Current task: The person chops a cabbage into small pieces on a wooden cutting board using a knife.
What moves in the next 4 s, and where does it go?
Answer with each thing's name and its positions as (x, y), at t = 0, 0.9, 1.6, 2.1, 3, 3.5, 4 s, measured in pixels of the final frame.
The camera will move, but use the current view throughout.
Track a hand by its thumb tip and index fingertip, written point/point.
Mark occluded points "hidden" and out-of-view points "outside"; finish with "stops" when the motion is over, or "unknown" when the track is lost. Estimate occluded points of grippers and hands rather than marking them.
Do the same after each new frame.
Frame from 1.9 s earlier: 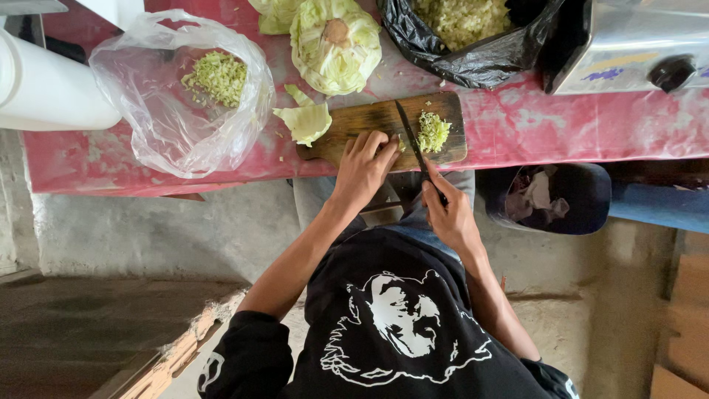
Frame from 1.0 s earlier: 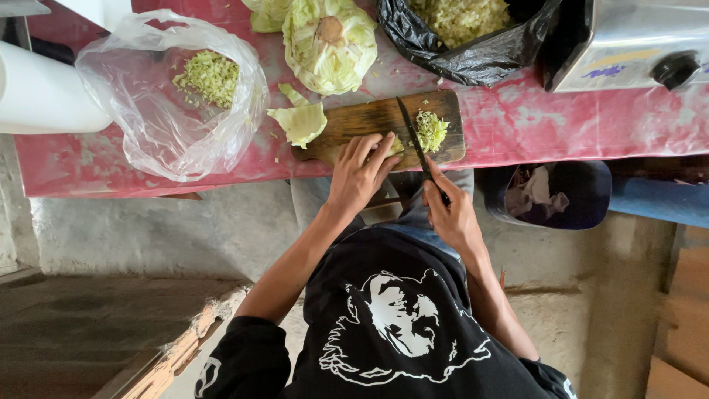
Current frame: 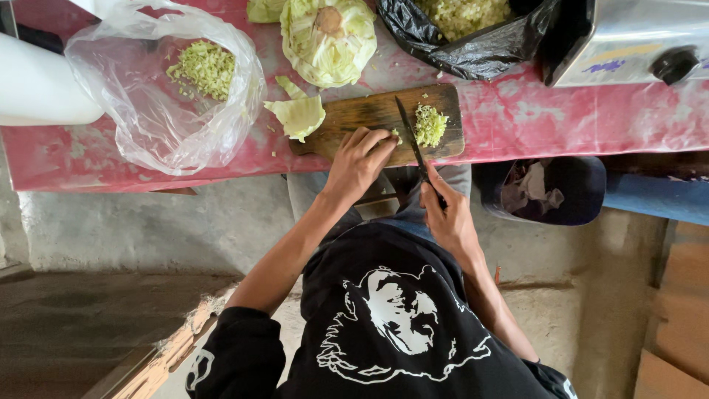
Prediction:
black-handled kitchen knife: (417, 149) (401, 149) (403, 154) (404, 142) (405, 142) (396, 146) (403, 151)
right hand: (423, 188)/(426, 160) (412, 185)/(414, 160) (414, 192)/(415, 166) (413, 183)/(415, 156) (413, 184)/(415, 157) (405, 185)/(407, 158) (411, 191)/(413, 163)

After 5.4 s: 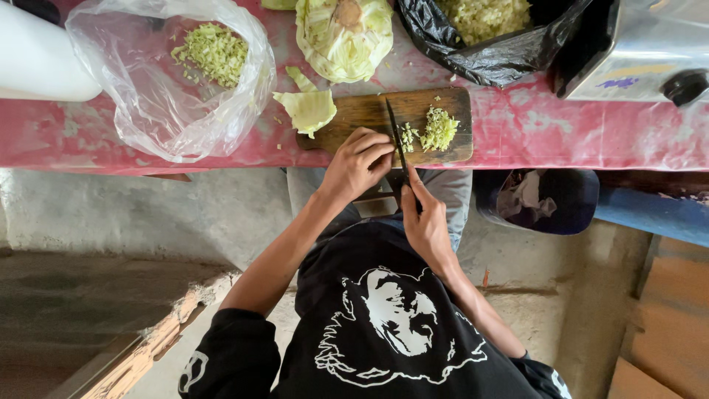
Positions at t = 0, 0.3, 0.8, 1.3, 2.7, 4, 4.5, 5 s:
left hand: (389, 155)/(392, 147) (388, 155)/(391, 146) (387, 152)/(389, 144) (387, 155)/(390, 145) (382, 158)/(381, 148) (381, 161)/(382, 152) (377, 165)/(380, 152) (378, 167)/(381, 152)

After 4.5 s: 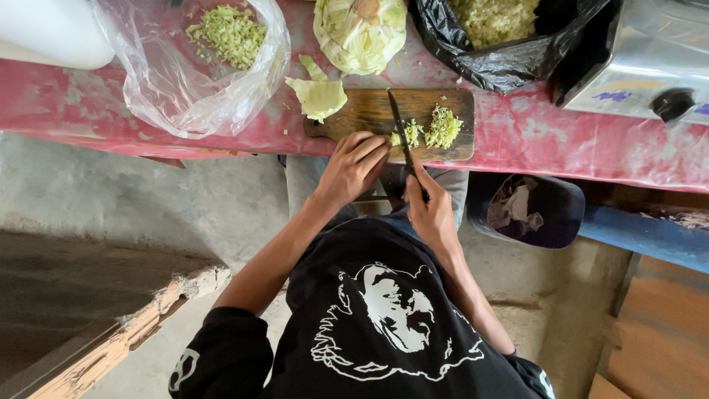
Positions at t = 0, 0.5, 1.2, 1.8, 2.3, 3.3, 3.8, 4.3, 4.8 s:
black-handled kitchen knife: (403, 142) (400, 150) (415, 144) (424, 143) (430, 140) stops
large cabbage leaf piece: (319, 98) (319, 98) (319, 98) (319, 95) (344, 112) (375, 128) (373, 128) (370, 130) (390, 135)
left hand: (383, 159)/(388, 146) (384, 161)/(388, 146) (383, 166)/(399, 138) (344, 124)/(335, 101) (358, 146)/(364, 136) (378, 141)/(363, 101) (392, 169)/(383, 142) (372, 139)/(359, 92) (389, 148)/(383, 117)
right hand: (409, 180)/(411, 155) (408, 185)/(410, 159) (419, 184)/(424, 158) (426, 180)/(431, 155) (431, 177)/(435, 152) stops

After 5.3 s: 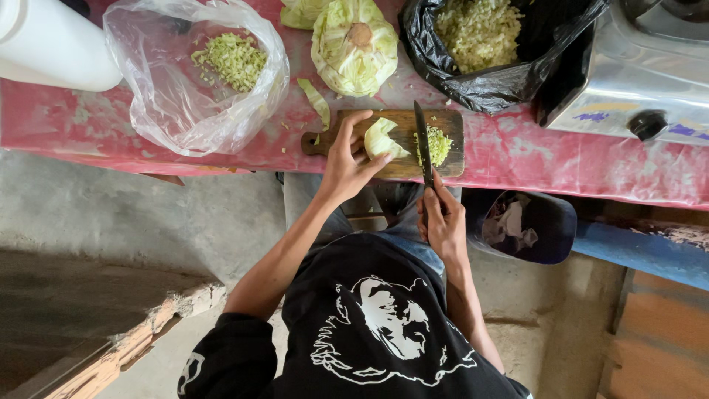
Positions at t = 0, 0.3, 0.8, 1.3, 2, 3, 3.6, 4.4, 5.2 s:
black-handled kitchen knife: (424, 152) (420, 151) (406, 156) (411, 154) (407, 153) (405, 161) stops
left hand: (386, 158)/(369, 118) (390, 153)/(374, 133) (392, 149)/(365, 112) (384, 144)/(369, 111) (383, 139)/(362, 115) (385, 162)/(380, 133) (382, 163)/(378, 134) (379, 161)/(380, 147) (379, 147)/(375, 117)
right hand: (428, 191)/(430, 166) (423, 193)/(427, 167) (410, 196)/(414, 171) (414, 194)/(417, 169) (410, 198)/(415, 171) (410, 200)/(412, 177) stops

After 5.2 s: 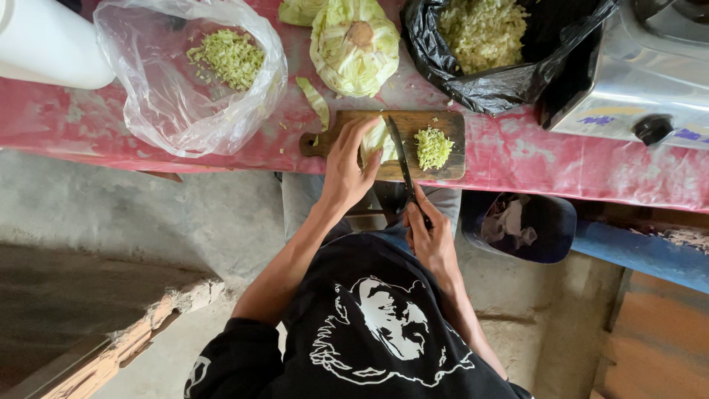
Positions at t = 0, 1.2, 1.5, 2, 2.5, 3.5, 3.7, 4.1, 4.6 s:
black-handled kitchen knife: (403, 164) (401, 165) (404, 163) (390, 160) (386, 160) (380, 155) (380, 160) (386, 174) (390, 184)
left hand: (378, 148)/(375, 118) (373, 149)/(372, 128) (366, 143)/(368, 125) (372, 154)/(363, 118) stops
right hand: (411, 207)/(412, 180) (409, 209)/(410, 181) (411, 207)/(413, 179) (397, 201)/(400, 174) (392, 198)/(396, 172) (386, 189)/(391, 166) (388, 198)/(392, 174) (396, 215)/(398, 191) (399, 222)/(402, 197)

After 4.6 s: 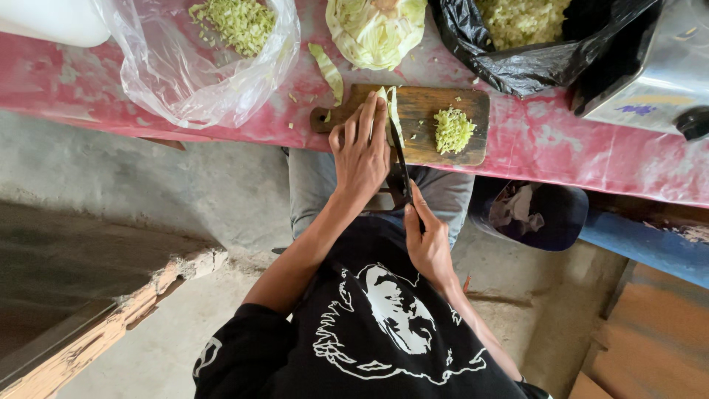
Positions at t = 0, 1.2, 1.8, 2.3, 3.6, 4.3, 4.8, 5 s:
black-handled kitchen knife: (402, 167) (399, 142) (394, 141) (392, 135) (402, 141) (390, 139) stops
left hand: (381, 135)/(377, 100) (379, 130)/(380, 107) (381, 125)/(381, 108) (378, 123)/(380, 106) (376, 127)/(380, 109) (379, 130)/(378, 120) stops
right hand: (409, 208)/(414, 182) (403, 184)/(408, 155) (398, 182)/(403, 154) (396, 176)/(400, 148) (408, 187)/(411, 160) (394, 181)/(397, 155) stops

